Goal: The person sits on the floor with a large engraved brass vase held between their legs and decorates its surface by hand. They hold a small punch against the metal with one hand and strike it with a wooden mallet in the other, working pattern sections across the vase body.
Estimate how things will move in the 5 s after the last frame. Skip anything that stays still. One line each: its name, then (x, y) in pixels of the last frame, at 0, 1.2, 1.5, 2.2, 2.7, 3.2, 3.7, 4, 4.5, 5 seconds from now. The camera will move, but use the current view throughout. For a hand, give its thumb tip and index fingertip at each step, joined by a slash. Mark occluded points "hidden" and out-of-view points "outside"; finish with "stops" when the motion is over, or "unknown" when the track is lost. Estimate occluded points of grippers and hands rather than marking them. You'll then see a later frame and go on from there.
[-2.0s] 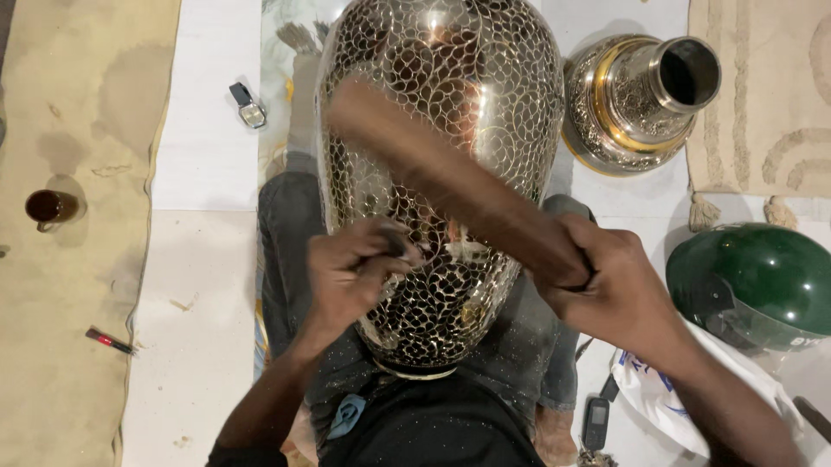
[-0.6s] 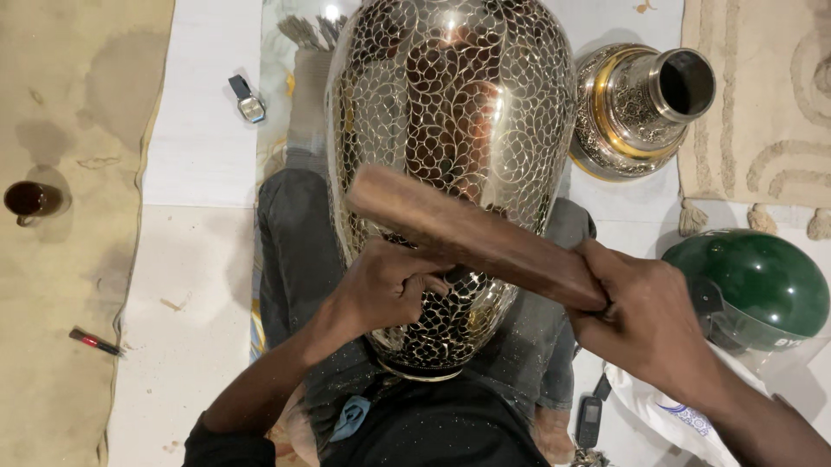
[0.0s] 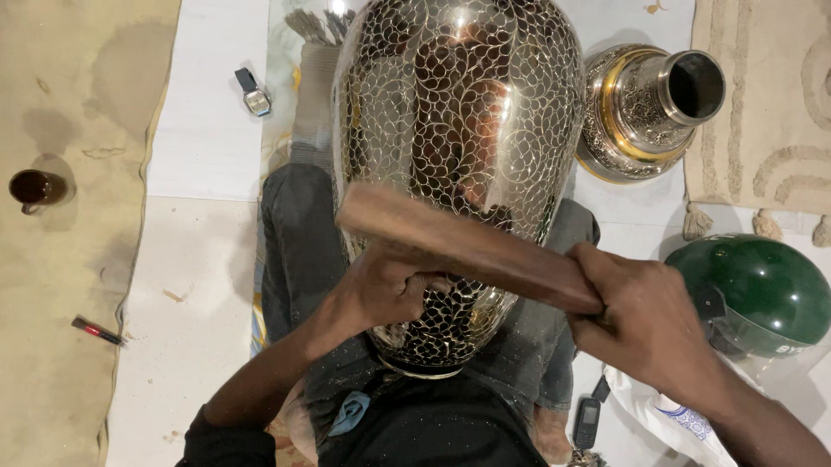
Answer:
wooden mallet stick: (470, 249) (472, 238) (490, 219) (477, 232) (492, 215) (487, 171) (503, 177) (522, 178) (489, 193) (463, 232)
left hand: (413, 275)/(463, 249) (417, 266)/(462, 258) (423, 268)/(465, 249) (418, 261)/(461, 258) (414, 261)/(454, 251) (404, 263)/(452, 243) (409, 262)/(450, 243) (406, 264)/(449, 246) (405, 258)/(445, 247) (409, 259)/(451, 251)
right hand: (580, 313)/(579, 282) (571, 311)/(568, 273) (579, 307)/(583, 279) (574, 305)/(569, 268) (563, 298)/(568, 275) (567, 295)/(570, 268) (566, 286)/(569, 258) (570, 292)/(573, 265) (565, 310)/(572, 283) (561, 310)/(563, 276)

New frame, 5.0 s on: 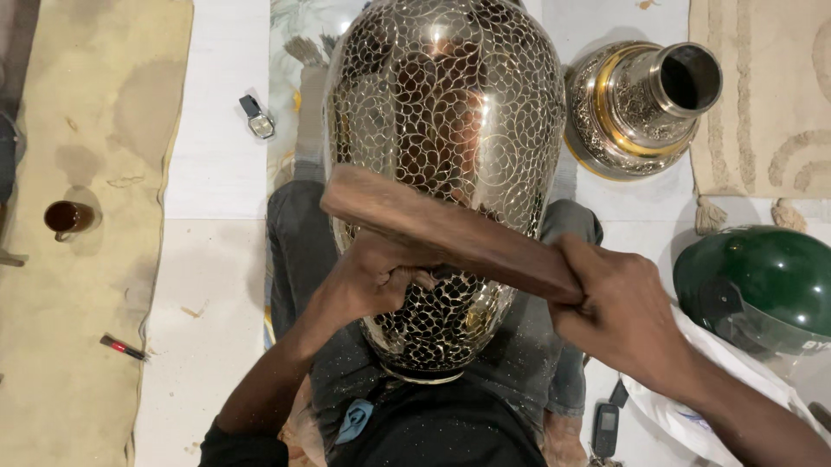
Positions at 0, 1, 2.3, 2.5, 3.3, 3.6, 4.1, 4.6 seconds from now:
wooden mallet stick: (452, 236) (493, 216) (512, 198) (503, 204) (559, 242) (570, 275) (576, 195) (474, 193)
small metal punch: (448, 259) (454, 255) (454, 256) (456, 257) (339, 204) (267, 262) (322, 225) (412, 240)
left hand: (403, 266)/(442, 255) (404, 255)/(459, 238) (402, 263)/(456, 242) (411, 262)/(458, 240) (351, 214)/(349, 197) (286, 259)/(264, 245) (345, 243)/(328, 209) (406, 245)/(412, 233)
right hand: (553, 309)/(552, 275) (509, 315)/(517, 280) (552, 297)/(558, 272) (556, 299)/(551, 265) (527, 311)/(546, 299) (516, 335)/(525, 329) (507, 298)/(518, 273) (523, 287)/(530, 237)

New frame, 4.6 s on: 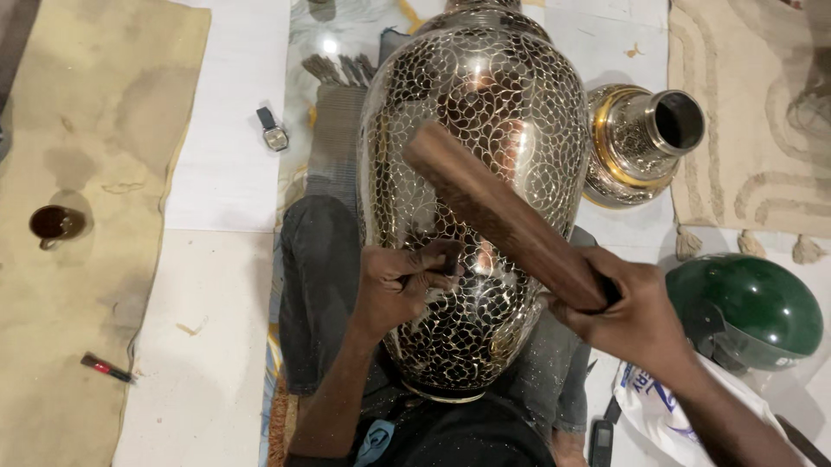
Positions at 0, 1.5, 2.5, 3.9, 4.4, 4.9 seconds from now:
wooden mallet stick: (506, 217) (466, 240) (485, 221) (489, 229) (490, 219) (475, 249)
small metal punch: (449, 259) hidden (467, 264) stops
left hand: (440, 265)/(452, 253) (439, 269)/(464, 260) (443, 266)/(463, 261) (429, 268)/(457, 260) (420, 274)/(457, 256) (424, 276)/(459, 259)
right hand: (554, 307)/(560, 260) (582, 307)/(576, 267) (573, 304)/(574, 263) (578, 306)/(575, 274) (585, 311)/(579, 273) (589, 322)/(582, 282)

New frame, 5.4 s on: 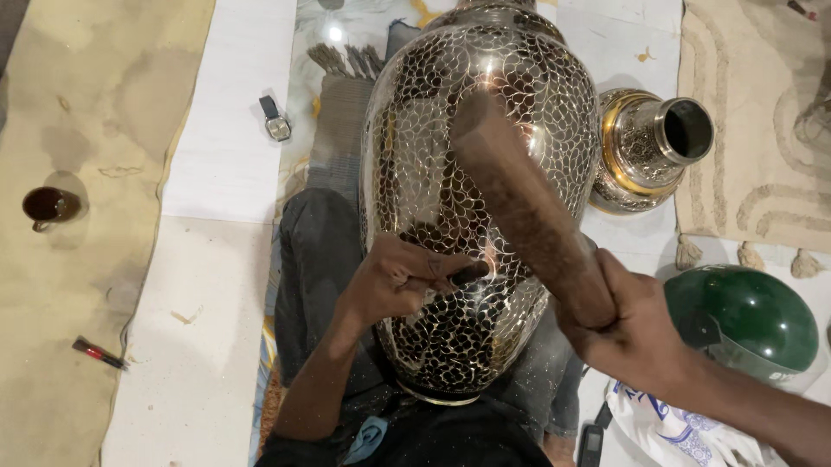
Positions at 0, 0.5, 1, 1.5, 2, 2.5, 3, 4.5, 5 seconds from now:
wooden mallet stick: (532, 210) (478, 245) (562, 249) (521, 231) (388, 192) (326, 176) (319, 181) (372, 210) (374, 201)
small metal punch: (469, 272) (461, 277) (357, 225) (373, 232) (393, 246) (393, 252) (396, 252) (405, 257) (398, 253)
left hand: (423, 286)/(455, 271) (426, 278)/(456, 263) (371, 241)/(361, 206) (393, 246)/(379, 218) (400, 252)/(397, 227) (397, 255)/(393, 236) (391, 274)/(391, 239) (400, 257)/(402, 229) (392, 260)/(404, 240)
right hand: (576, 319)/(580, 278) (586, 324)/(585, 294) (510, 349)/(520, 331) (515, 327)/(524, 299) (536, 228)/(507, 207) (495, 223)/(484, 213) (478, 224)/(459, 207) (508, 223)/(495, 212) (515, 222)/(495, 209)

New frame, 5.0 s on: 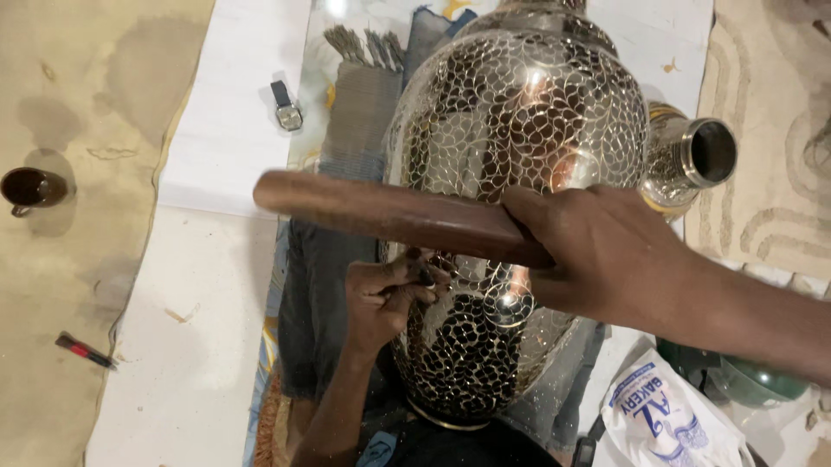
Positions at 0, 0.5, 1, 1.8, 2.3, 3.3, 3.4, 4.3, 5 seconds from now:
wooden mallet stick: (405, 218) (372, 190) (352, 170) (402, 236) (375, 174) (409, 244) (392, 205) (434, 222) (447, 199)
small metal punch: (423, 271) (422, 266) (423, 266) (424, 276) (423, 270) (425, 279) (423, 270) (435, 269) (446, 269)
left hand: (415, 276)/(433, 260) (418, 266)/(425, 259) (418, 268)/(436, 262) (421, 271)/(432, 265) (420, 271)/(430, 261) (415, 266)/(428, 266) (417, 262)/(433, 261) (425, 263)/(441, 261) (426, 269)/(446, 259)
right hand: (558, 254)/(536, 237) (528, 243)/(511, 223) (517, 247)/(496, 223) (546, 263)/(534, 246) (535, 242)/(516, 229) (543, 271)/(522, 250) (555, 265)/(532, 247) (570, 283)/(560, 254) (573, 291)/(561, 258)

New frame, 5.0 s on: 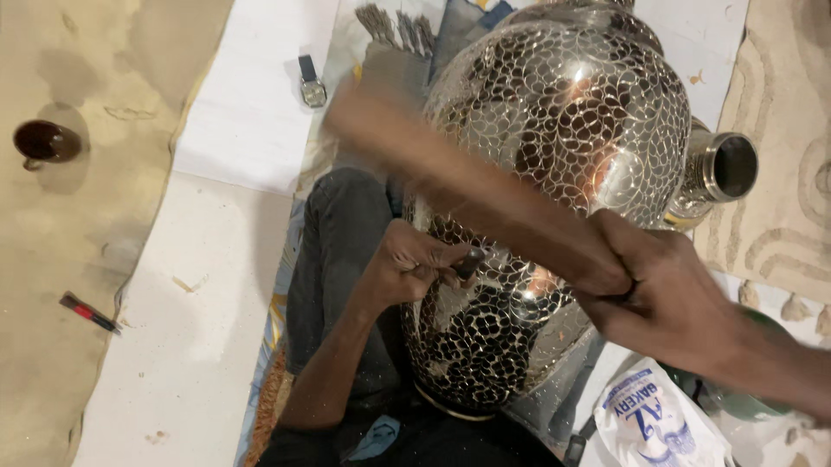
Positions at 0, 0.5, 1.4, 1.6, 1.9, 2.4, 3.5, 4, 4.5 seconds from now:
wooden mallet stick: (478, 192) (502, 162) (478, 236) (479, 237) (480, 226) (525, 126) (460, 211) (446, 174) (453, 224)
left hand: (447, 260)/(471, 252) (440, 261)/(471, 255) (430, 271)/(463, 257) (430, 274)/(463, 267) (448, 259)/(465, 256) (447, 255)/(459, 245) (451, 247)/(464, 247) (448, 252)/(456, 248) (444, 254)/(462, 245)
right hand: (598, 294)/(590, 261) (602, 297)/(603, 267) (601, 313)/(600, 283) (617, 312)/(612, 291) (595, 323)/(582, 282) (579, 271)/(586, 259) (603, 274)/(586, 254) (596, 278)/(580, 245) (593, 279)/(580, 241)

